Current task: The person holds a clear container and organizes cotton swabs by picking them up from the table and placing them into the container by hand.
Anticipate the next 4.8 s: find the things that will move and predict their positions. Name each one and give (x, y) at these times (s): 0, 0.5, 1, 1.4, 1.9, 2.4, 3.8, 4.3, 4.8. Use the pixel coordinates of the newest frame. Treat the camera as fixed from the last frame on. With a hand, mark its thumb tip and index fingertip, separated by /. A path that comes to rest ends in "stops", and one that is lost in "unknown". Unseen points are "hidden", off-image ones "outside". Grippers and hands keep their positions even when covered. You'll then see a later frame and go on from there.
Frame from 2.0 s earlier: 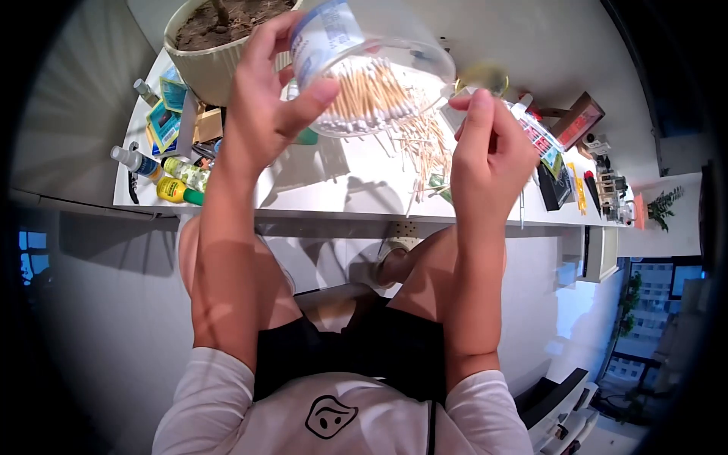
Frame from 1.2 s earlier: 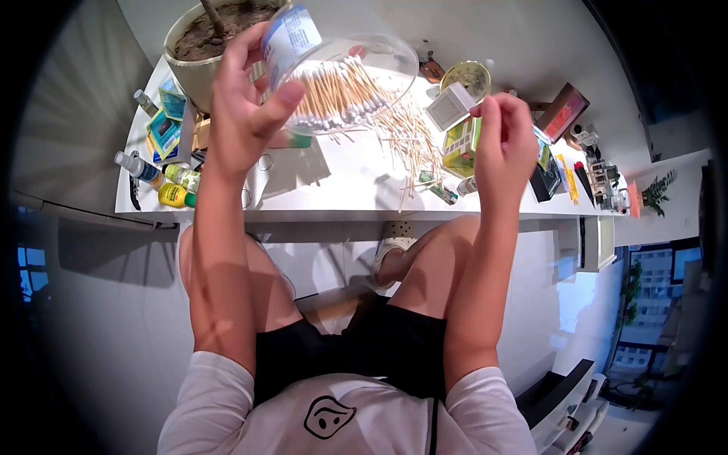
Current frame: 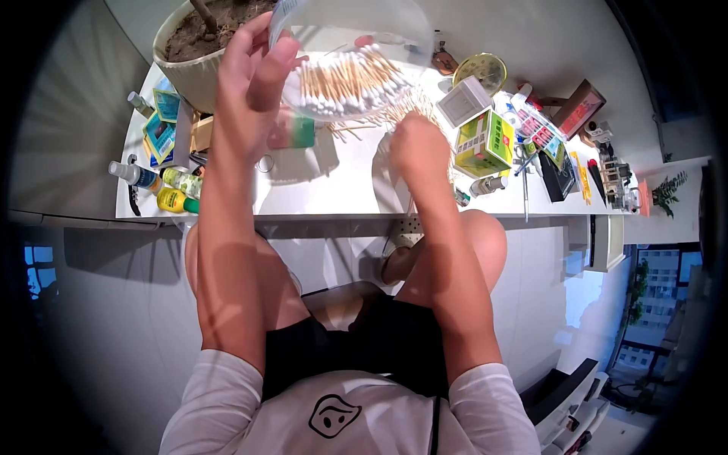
clear plastic cotton swab container: (353, 55) (361, 66) (361, 69) (372, 73) (348, 60) (336, 56) (362, 66) stops
left hand: (287, 45)/(281, 16) (333, 60)/(307, 33) (336, 70)/(304, 31) (342, 69)/(321, 33) (296, 51)/(283, 27) (283, 45)/(271, 25) (304, 53)/(293, 30) stops
right hand: (402, 130)/(405, 131) (383, 134)/(374, 137) (414, 117)/(408, 119) (444, 95)/(430, 97) (399, 128)/(407, 132) (372, 143)/(380, 143) (368, 109)/(431, 45) (371, 110)/(426, 46) (361, 116)/(423, 46)

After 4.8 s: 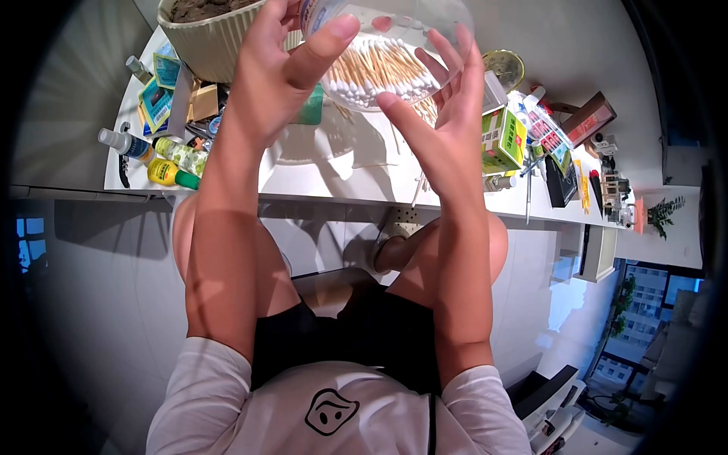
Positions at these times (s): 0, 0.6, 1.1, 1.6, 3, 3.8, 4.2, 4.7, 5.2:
wooden cotton swab: (395, 135) (395, 135) (395, 135) (395, 135) (395, 135) (395, 135) (416, 120) (482, 75) hidden
left hand: (333, 19)/outside (361, 8)/outside (350, 16)/outside (353, 15)/outside (352, 31)/outside (312, 4)/outside (306, 13)/outside (329, 20)/outside (330, 20)/outside
right hand: (384, 96)/(457, 31) (420, 96)/(461, 32) (432, 91)/(461, 33) (432, 87)/(459, 33) (415, 104)/(457, 41) (447, 97)/(442, 96) (392, 136)/(394, 133) (481, 83)/(493, 79) (459, 83)/(469, 78)

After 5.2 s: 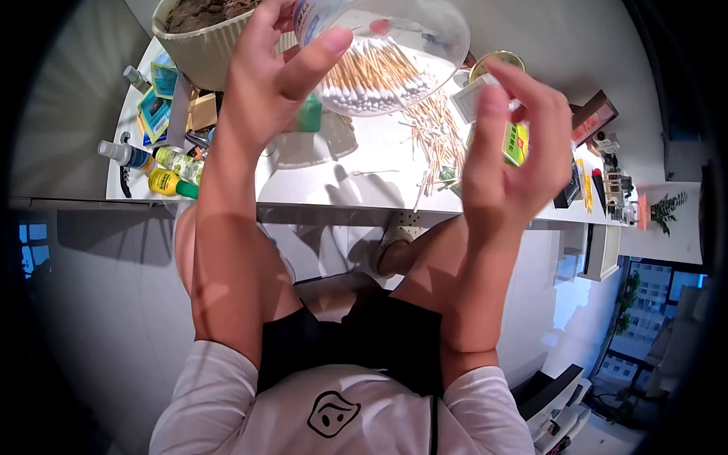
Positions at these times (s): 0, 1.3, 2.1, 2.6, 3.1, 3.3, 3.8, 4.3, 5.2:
clear plastic cotton swab container: (382, 48) (378, 43) (372, 46) (363, 44) (374, 39) (372, 41) (372, 45) (370, 36) (370, 43)
wooden cotton swab: (375, 172) (445, 92) hidden hidden hidden hidden hidden hidden hidden
left hand: (325, 29)/outside (322, 25)/outside (305, 21)/outside (299, 19)/outside (316, 20)/outside (310, 21)/outside (304, 22)/outside (306, 21)/outside (300, 19)/outside
right hand: (459, 91)/(469, 86) (439, 102)/(451, 94) (407, 137)/(402, 135) (411, 125)/(403, 114) (435, 99)/(436, 74) (482, 111)/(481, 93) (408, 130)/(411, 124) (626, 208)/(632, 194) (422, 123)/(424, 123)

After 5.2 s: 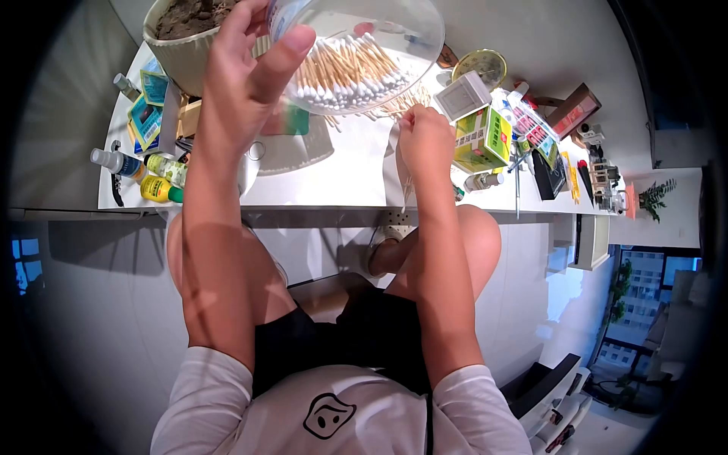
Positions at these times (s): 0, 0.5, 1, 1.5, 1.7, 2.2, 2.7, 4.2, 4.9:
clear plastic cotton swab container: (357, 47) (357, 50) (355, 44) (356, 48) (353, 47) (354, 43) (355, 49) (350, 47) (342, 42)
wooden cotton swab: hidden hidden (392, 136) (392, 136) (385, 129) (407, 68) hidden hidden hidden
left hand: (292, 26)/outside (296, 28)/outside (301, 29)/outside (292, 28)/(280, 1) (295, 29)/outside (304, 31)/outside (307, 32)/outside (307, 36)/outside (313, 23)/outside
right hand: (407, 123)/(409, 122) (420, 120)/(420, 121) (520, 113)/(542, 101) (404, 131)/(399, 125) (402, 124)/(399, 120) (455, 87)/(457, 74) (505, 89)/(490, 81) (368, 108)/(369, 106) (462, 81)/(466, 73)

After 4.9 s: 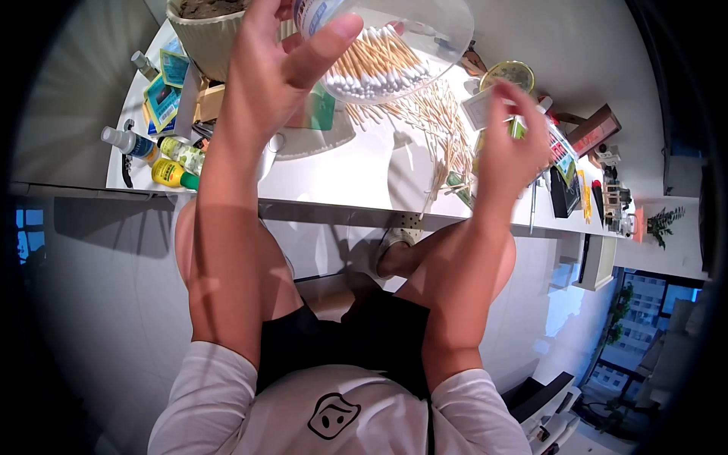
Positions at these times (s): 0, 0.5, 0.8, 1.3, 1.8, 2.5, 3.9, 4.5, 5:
clear plastic cotton swab container: (384, 39) (386, 46) (376, 35) (373, 34) (377, 38) (382, 36) (370, 35) stops
wooden cotton swab: hidden hidden hidden hidden hidden hidden (490, 55) (395, 68) hidden
left hand: (360, 15)/outside (346, 26)/outside (348, 9)/outside (347, 7)/outside (334, 13)/outside (346, 19)/outside (330, 16)/outside (330, 13)/outside unknown
right hand: (496, 93)/(501, 85) (491, 94)/(493, 81) (396, 115)/(397, 112) (412, 111)/(411, 106) (425, 126)/(429, 122) (454, 61)/(468, 58) (507, 92)/(517, 84) (411, 89)/(414, 81) (386, 90)/(389, 82)

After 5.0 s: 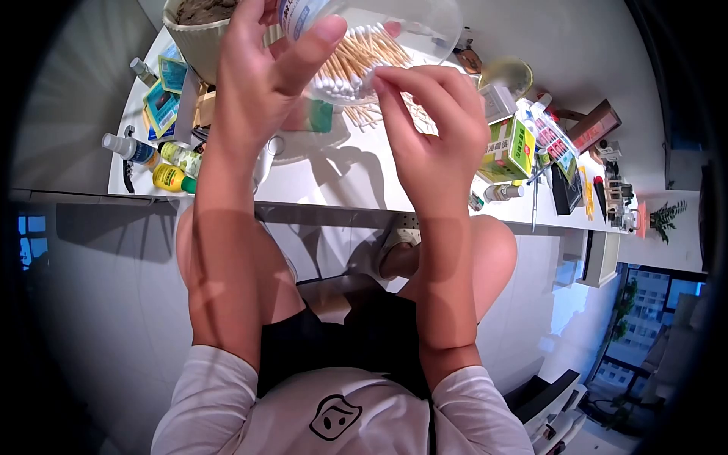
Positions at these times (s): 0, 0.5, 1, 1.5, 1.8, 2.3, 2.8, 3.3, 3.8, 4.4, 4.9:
right hand: (382, 91)/(385, 83) (415, 97)/(413, 90) (409, 100)/(409, 95) (413, 55)/(424, 48) (412, 108)/(405, 98) (412, 91)/(414, 84) (450, 72)/(473, 64) (397, 104)/(392, 92) (386, 108)/(390, 108) (491, 105)/(501, 74) (403, 109)/(402, 105)

